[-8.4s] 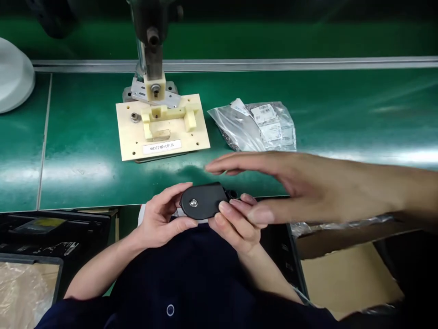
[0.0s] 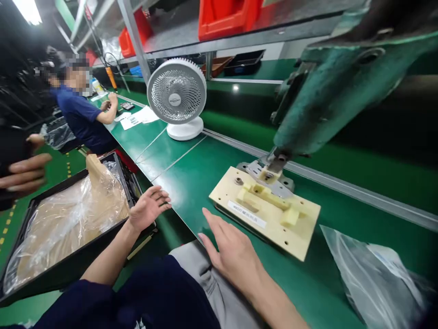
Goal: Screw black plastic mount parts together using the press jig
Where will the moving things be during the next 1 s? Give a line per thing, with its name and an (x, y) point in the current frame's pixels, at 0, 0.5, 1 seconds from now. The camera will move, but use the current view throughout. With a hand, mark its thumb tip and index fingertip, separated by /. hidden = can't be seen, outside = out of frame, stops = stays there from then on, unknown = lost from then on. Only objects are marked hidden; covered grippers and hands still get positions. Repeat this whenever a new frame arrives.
left hand: (147, 200)/(161, 188) (145, 201)/(156, 193) (193, 213)/(195, 207)

